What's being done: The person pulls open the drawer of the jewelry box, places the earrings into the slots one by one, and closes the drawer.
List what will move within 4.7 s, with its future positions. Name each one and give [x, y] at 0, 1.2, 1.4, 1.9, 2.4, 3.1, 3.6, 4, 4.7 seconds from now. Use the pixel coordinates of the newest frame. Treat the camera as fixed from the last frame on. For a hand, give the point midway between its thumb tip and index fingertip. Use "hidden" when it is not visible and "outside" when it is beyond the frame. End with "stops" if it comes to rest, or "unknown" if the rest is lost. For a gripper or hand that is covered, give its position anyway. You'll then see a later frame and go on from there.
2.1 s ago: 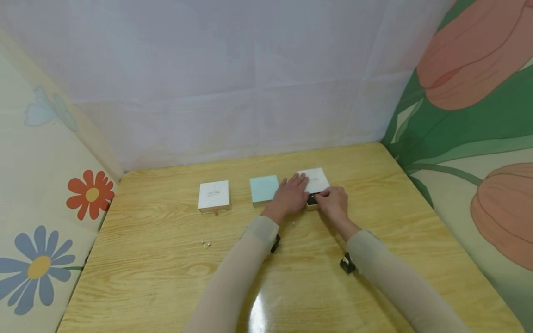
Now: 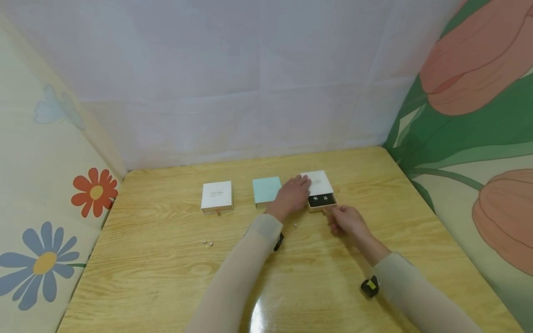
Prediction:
right hand: [332, 214] [327, 215] [326, 215] [326, 215] [325, 212] [324, 207] [323, 204] stops

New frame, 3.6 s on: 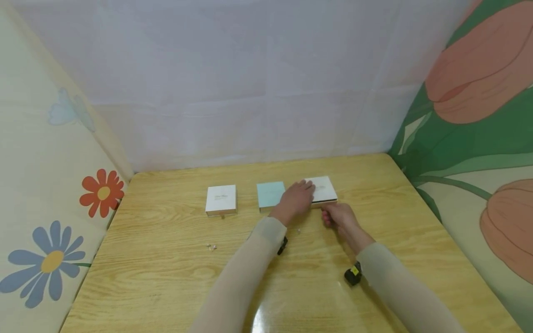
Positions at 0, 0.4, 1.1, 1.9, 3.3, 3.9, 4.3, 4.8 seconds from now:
light blue jewelry box drawer: [267, 209] [267, 209] [267, 209] [267, 209] [267, 209] [267, 209] [277, 217] [277, 216]
right hand: [326, 210] [326, 207] [327, 208] [327, 210] [298, 214] [285, 216] [280, 216] [278, 214]

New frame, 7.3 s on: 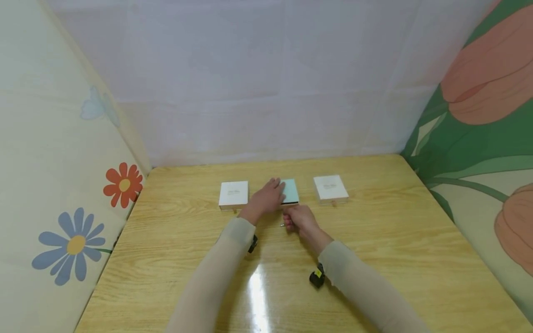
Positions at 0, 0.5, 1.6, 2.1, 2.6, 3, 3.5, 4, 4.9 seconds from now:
right hand: [288, 214] [289, 218] [290, 224] [291, 228] [311, 228] [317, 225] [314, 228] stops

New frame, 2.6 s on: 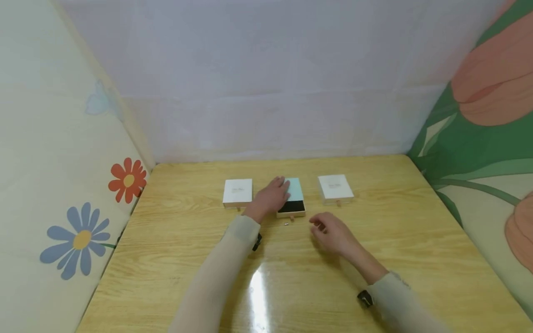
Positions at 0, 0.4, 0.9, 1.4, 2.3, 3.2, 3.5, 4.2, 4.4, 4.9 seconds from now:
small silver stud earring: hidden [314, 225] [314, 225] [313, 225] [313, 226] [309, 222] [304, 219] [306, 207] stops
right hand: [315, 228] [321, 225] [318, 228] [317, 230] [317, 232] [310, 225] [307, 220] [311, 207] stops

